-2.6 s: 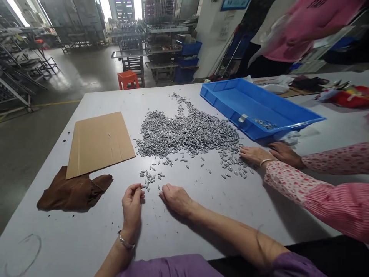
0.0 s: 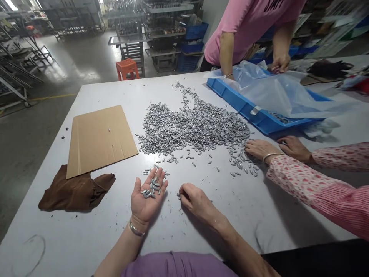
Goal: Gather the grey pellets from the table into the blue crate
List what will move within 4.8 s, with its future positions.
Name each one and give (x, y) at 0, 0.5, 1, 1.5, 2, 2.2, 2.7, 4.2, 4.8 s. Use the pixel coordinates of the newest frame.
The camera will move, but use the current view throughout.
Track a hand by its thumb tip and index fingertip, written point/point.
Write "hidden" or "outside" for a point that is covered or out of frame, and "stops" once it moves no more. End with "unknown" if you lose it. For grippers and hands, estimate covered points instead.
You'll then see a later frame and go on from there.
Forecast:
handful of grey pellets: (152, 189) (154, 192) (154, 188) (154, 188) (151, 189) (149, 191) (150, 190) (127, 186) (131, 184)
small bunch of grey pellets: (153, 170) (153, 170) (153, 170) (153, 170) (153, 170) (153, 170) (153, 170) hidden (171, 168)
left hand: (140, 177)/(154, 169) (145, 178)/(158, 173) (141, 178)/(154, 171) (141, 178)/(154, 171) (144, 179)/(153, 172) (147, 181)/(152, 174) (144, 179)/(152, 170) (125, 178)/(126, 175) (130, 178)/(130, 174)
right hand: (185, 194)/(183, 198) (165, 186)/(161, 187) (185, 200)/(182, 202) (184, 196)/(183, 202) (182, 200)/(183, 207) (182, 202)/(182, 207) (183, 204)/(180, 210) (141, 182)/(143, 179) (164, 158)/(166, 164)

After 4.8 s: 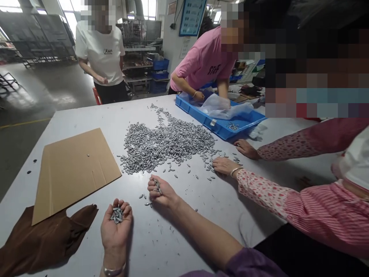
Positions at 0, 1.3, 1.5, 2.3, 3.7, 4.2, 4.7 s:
handful of grey pellets: (117, 215) (133, 214) (133, 214) (133, 214) (130, 227) (108, 219) (102, 223)
small bunch of grey pellets: (157, 187) (165, 187) (166, 188) (166, 185) hidden hidden hidden
left hand: (115, 208)/(114, 203) (130, 205)/(132, 196) (129, 206)/(132, 197) (130, 205)/(132, 197) (129, 214)/(130, 202) (105, 213)/(104, 209) (98, 215)/(98, 212)
right hand: (148, 177)/(151, 184) (161, 179)/(154, 174) (163, 177)/(157, 175) (169, 174)/(157, 171) (122, 234)/(112, 219) (150, 208)/(146, 200) (151, 201)/(146, 205)

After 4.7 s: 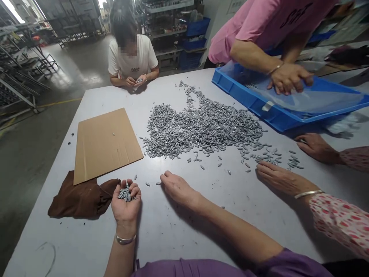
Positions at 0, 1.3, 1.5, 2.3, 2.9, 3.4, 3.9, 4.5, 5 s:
handful of grey pellets: (125, 194) (149, 207) (152, 208) (141, 204) (152, 210) (152, 212) (152, 211) (146, 206) (144, 201)
left hand: (121, 187)/(121, 184) (150, 195)/(153, 196) (154, 195)/(156, 197) (141, 192)/(142, 193) (154, 195)/(157, 198) (154, 197)/(156, 200) (151, 197)/(154, 201) (146, 194)/(148, 195) (144, 191)/(145, 190)
right hand: (170, 184)/(165, 186) (169, 185)/(167, 188) (171, 187)/(168, 188) (176, 191)/(171, 187) (173, 188)/(171, 190) (162, 182)/(160, 185) (150, 184)/(149, 186) (135, 178)/(135, 177) (150, 167)/(150, 158)

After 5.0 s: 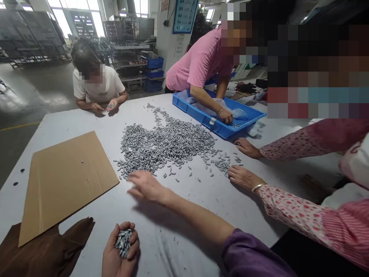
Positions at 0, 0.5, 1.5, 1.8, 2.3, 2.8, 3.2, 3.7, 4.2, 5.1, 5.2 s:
handful of grey pellets: (123, 242) (126, 241) (151, 233) (142, 235) (137, 240) stops
cluster of grey pellets: hidden (156, 186) (158, 189) (158, 189) (158, 189) (158, 189) (158, 189) (151, 201) (156, 202) stops
left hand: (123, 227)/(124, 226) (124, 227)/(127, 226) (151, 216)/(154, 224) (142, 219)/(144, 223) (137, 224)/(139, 229) (136, 223)/(138, 228) stops
right hand: (127, 196)/(127, 185) (166, 202)/(160, 196) (183, 195)/(175, 188) (162, 196)/(156, 185) (174, 190)/(169, 185) (172, 189)/(165, 184) (165, 190)/(157, 184) (154, 209)/(145, 208) (203, 218)/(199, 219) (176, 209)/(173, 208) (173, 205)/(170, 203)

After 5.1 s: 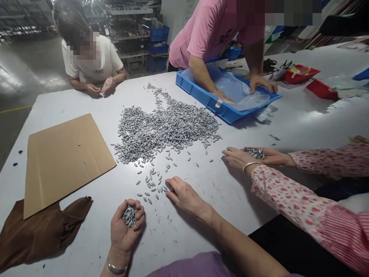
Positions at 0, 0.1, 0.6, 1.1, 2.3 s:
handful of grey pellets: (130, 215) (130, 216) (131, 217) (143, 221) (141, 224)
left hand: (131, 202)/(130, 206) (130, 202)/(131, 206) (132, 203)/(134, 207) (147, 208)/(146, 217) (146, 209)/(148, 219)
right hand: (170, 191)/(168, 189) (168, 186)/(165, 185) (161, 184)/(160, 187) (152, 208)/(148, 210) (150, 210)/(147, 214)

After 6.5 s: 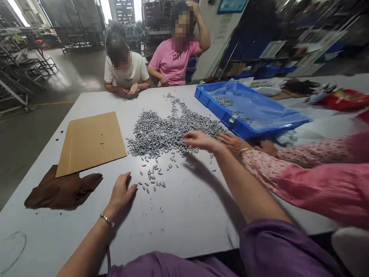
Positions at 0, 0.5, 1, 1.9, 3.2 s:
cluster of grey pellets: (152, 178) (151, 178) (146, 171) (135, 182) (128, 184)
left hand: (135, 185)/(132, 175) (147, 191)/(146, 174) (147, 176)/(147, 172) (130, 176)/(137, 170) (127, 176)/(131, 174)
right hand: (184, 137)/(184, 134) (159, 189)/(156, 172) (150, 175)/(147, 173) (162, 187)/(159, 185) (161, 186)/(160, 189)

